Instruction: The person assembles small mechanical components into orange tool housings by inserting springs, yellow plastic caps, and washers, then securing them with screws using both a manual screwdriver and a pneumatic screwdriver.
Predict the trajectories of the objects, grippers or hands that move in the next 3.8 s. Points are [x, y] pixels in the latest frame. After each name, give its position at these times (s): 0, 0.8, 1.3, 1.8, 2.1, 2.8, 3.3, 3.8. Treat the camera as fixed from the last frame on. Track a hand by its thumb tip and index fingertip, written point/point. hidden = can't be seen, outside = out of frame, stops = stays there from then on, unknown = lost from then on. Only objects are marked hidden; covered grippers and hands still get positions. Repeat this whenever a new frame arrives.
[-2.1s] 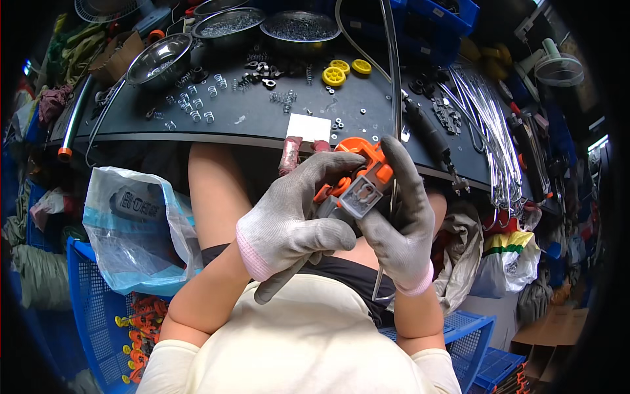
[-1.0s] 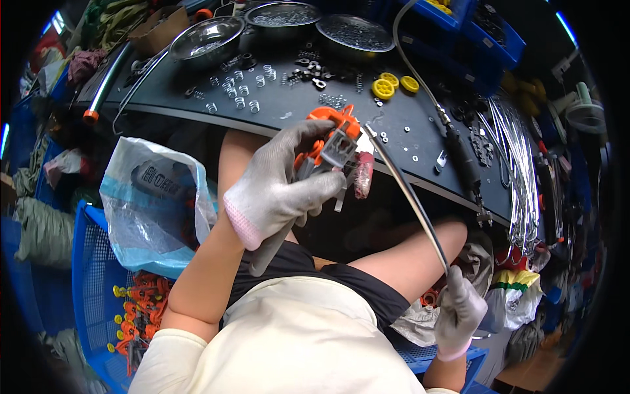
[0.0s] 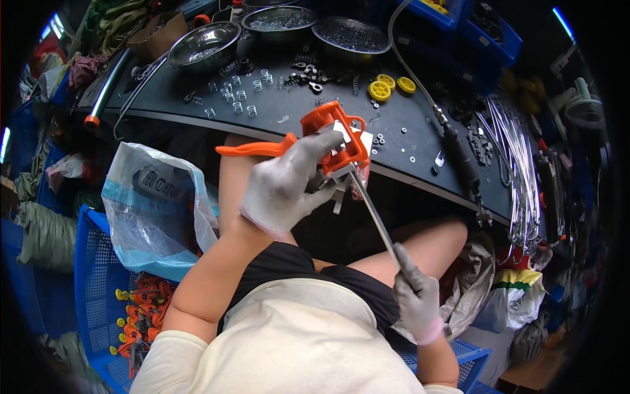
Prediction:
orange and gray caulking gun handle: [330, 141] [284, 26] [356, 80] [405, 131] [345, 129] [338, 149] [335, 180] [341, 188]
steel plunger rod: [381, 227] hidden hidden [296, 101] [322, 112] [337, 136] [342, 157] [346, 178]
left hand: [334, 186]/[337, 132] [335, 215]/[356, 64] unknown
right hand: [396, 285]/[388, 255] [369, 176]/[344, 132] [351, 139]/[331, 115] [335, 168]/[321, 130] [340, 146]/[320, 136] [351, 158]/[340, 156] [438, 287]/[442, 284] [407, 277]/[407, 277]

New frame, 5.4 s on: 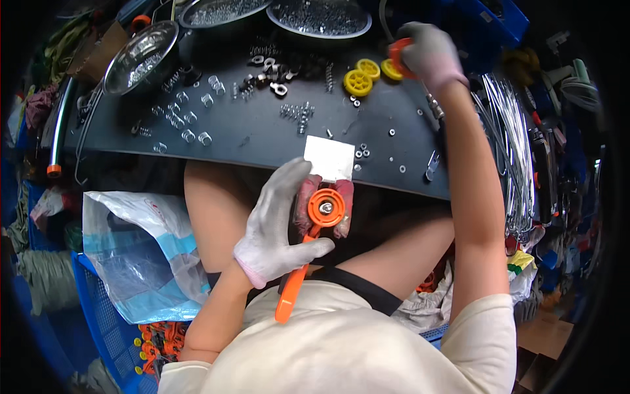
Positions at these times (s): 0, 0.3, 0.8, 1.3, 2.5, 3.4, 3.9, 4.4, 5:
orange and gray caulking gun handle: [322, 219] [316, 229] [316, 228] [313, 240] [315, 230] [304, 269] [302, 272] [315, 233] [320, 231]
orange threaded collar: [402, 57] [355, 236] [391, 278] [331, 215] [334, 207] [332, 206] [341, 207] [331, 210] [333, 207]
black pneumatic screwdriver: [442, 133] [442, 133] [442, 133] [442, 133] [442, 133] [442, 133] [442, 133] [455, 147] [490, 187]
left hand: [325, 236]/[313, 176] [334, 243]/[325, 183] [330, 232]/[327, 187] [334, 244]/[318, 166] [340, 234]/[329, 180] [351, 235]/[330, 178] [349, 234]/[331, 179] [343, 242]/[322, 181] [348, 237]/[337, 181]
right hand: [397, 55]/[391, 43] [351, 224]/[343, 217] [389, 281]/[390, 269] [345, 252]/[346, 234] [443, 77]/[444, 65] [349, 212]/[343, 204] [364, 244]/[337, 222] [449, 152]/[465, 135] [539, 176]/[517, 127]

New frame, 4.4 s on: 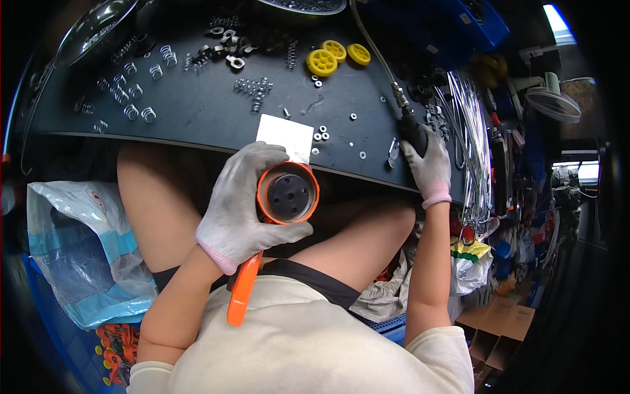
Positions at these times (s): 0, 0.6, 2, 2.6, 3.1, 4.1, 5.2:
orange and gray caulking gun handle: [271, 219] [283, 218] [294, 197] [293, 193] [280, 192] [274, 204] [486, 170]
steel plunger rod: hidden hidden hidden hidden [289, 184] [274, 175] [399, 210]
orange threaded collar: [288, 193] [289, 190] [290, 186] [289, 187] [290, 184] [284, 180] [575, 232]
black disc with holes: [289, 195] [290, 192] [284, 187] [285, 188] [289, 186] [282, 181] hidden
black pneumatic screwdriver: [414, 136] [456, 172] [393, 129] [413, 133] [499, 137] [421, 136] [421, 136]
left hand: [302, 229]/[279, 160] [307, 224]/[295, 161] [309, 216]/[289, 156] [310, 216]/[291, 159] [302, 208]/[283, 152] [263, 209]/[261, 193] [329, 234]/[322, 232]
right hand: [410, 139]/[427, 124] [517, 162]/[497, 115] [414, 110]/[356, 16] [351, 129]/[349, 59] [539, 139]/[474, 84] [256, 236]/[261, 228] [491, 273]/[518, 263]

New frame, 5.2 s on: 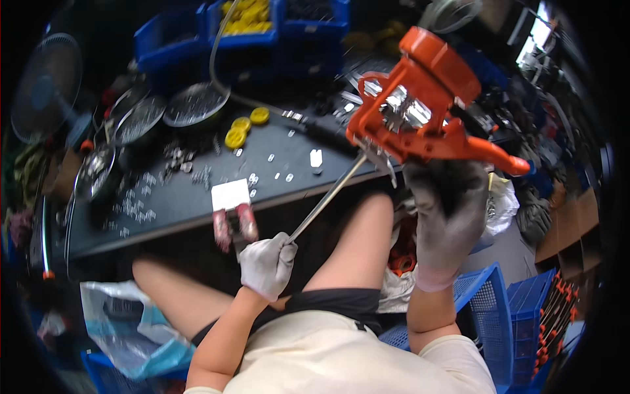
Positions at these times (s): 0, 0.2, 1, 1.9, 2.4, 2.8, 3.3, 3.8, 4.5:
orange and gray caulking gun handle: [408, 118] [457, 66] [353, 104] [268, 265] [262, 269] [244, 252] stops
steel plunger rod: [325, 199] [338, 171] [291, 277] [239, 212] [227, 252] [213, 206] [211, 200] [229, 207] [229, 207]
orange threaded collar: [440, 65] [508, 17] [376, 7] [246, 234] [243, 251] [231, 224] [232, 219] [239, 229] [239, 229]
black disc with holes: hidden hidden hidden [248, 234] [247, 253] [235, 227] [235, 222] [243, 232] [243, 232]
yellow plastic cap: [235, 139] [235, 139] [235, 139] [235, 139] [238, 141] [244, 133] [274, 269] hidden hidden
left hand: [285, 244]/[287, 248] [270, 240]/[276, 225] [275, 319]/[293, 287] [262, 252]/[230, 214] [264, 263]/[235, 227] [244, 241]/[234, 201] [240, 242]/[233, 195] [193, 217]/[186, 182] [114, 182]/[115, 175]
right hand: [404, 182]/[436, 152] [403, 175]/[501, 123] [343, 220]/[372, 112] [275, 293]/[265, 277] [245, 138]/[244, 123] [249, 139]/[249, 127] [272, 258]/[270, 257] [287, 275]/[288, 272] [286, 272]/[285, 267]

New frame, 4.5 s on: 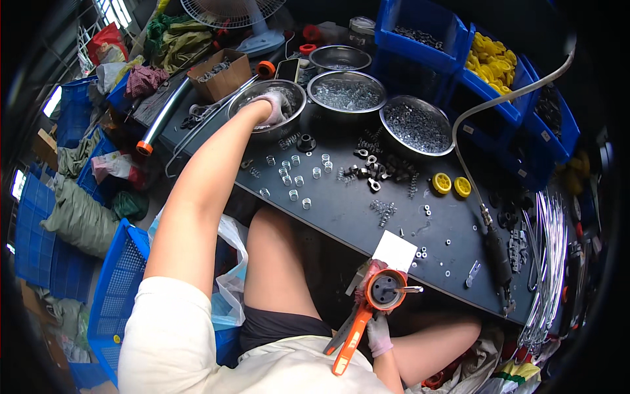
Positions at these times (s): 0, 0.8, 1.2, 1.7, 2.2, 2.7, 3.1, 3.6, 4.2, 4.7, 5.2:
yellow plastic cap: hidden hidden [360, 323] [359, 323] [359, 323] [452, 335] [456, 280] [439, 282] [410, 289] [413, 284] [413, 290]
handful of metal washers: hidden [353, 198] [354, 216] stops
single metal washer: hidden hidden hidden hidden [350, 184] [421, 279] [417, 281] [412, 283] hidden hidden hidden
short metal manual screwdriver: [472, 274] [472, 274] [472, 274] [472, 274] [472, 274] [472, 274] [472, 274] [472, 274] [472, 274] [468, 280] [462, 289]
left hand: [280, 121]/[284, 114] [357, 186]/[361, 181] [351, 208]/[355, 202] [343, 200]/[348, 194] [342, 194]/[350, 185] [407, 286]/[416, 279] [395, 290]/[412, 292] [413, 288]/[419, 258] [406, 315]/[422, 275] [411, 309]/[426, 266] [413, 314]/[428, 271]
right hand: [364, 313]/[366, 306] [358, 317]/[359, 305] [358, 316]/[359, 311] [357, 315]/[358, 309] [356, 319]/[356, 313] [446, 345]/[461, 334] [444, 288]/[467, 289] [432, 294]/[447, 296] [428, 220]/[440, 211] [451, 242]/[453, 236] [436, 283]/[448, 271]

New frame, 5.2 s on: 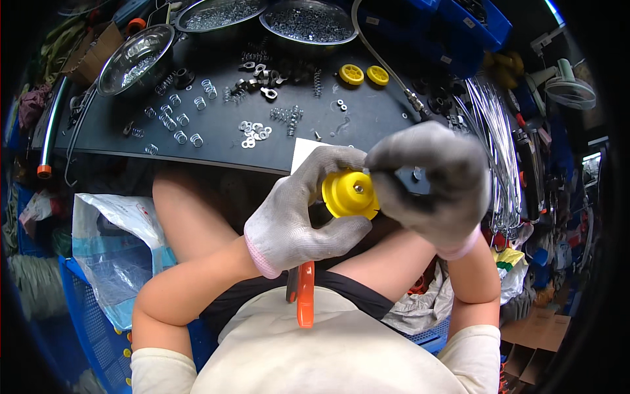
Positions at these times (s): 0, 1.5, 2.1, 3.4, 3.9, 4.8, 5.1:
orange and gray caulking gun handle: [305, 271] [315, 248] [472, 350] hidden hidden hidden hidden
steel plunger rod: [358, 188] hidden [317, 348] hidden hidden hidden hidden
yellow plastic cap: [351, 194] [336, 173] hidden hidden hidden hidden hidden
short metal manual screwdriver: [415, 179] hidden [416, 164] [416, 164] [416, 164] [416, 164] hidden
orange and gray caulking gun handle: hidden hidden hidden hidden hidden [295, 227] [329, 216]
white and blue woven bag: [120, 254] [120, 254] [120, 254] [140, 240] [145, 259] [128, 273] [128, 273]
left hand: [365, 227]/[364, 166] [337, 198]/[339, 198] [228, 306]/[227, 299] [168, 236]/[165, 231] [170, 252]/[170, 240] [277, 310]/[267, 291] [358, 315]/[317, 252]
right hand: [380, 177]/[391, 156] [343, 182]/[348, 129] [531, 356]/[538, 348] [188, 274]/[176, 273] [246, 261]/[229, 250] [300, 291]/[295, 257] [327, 288]/[357, 231]

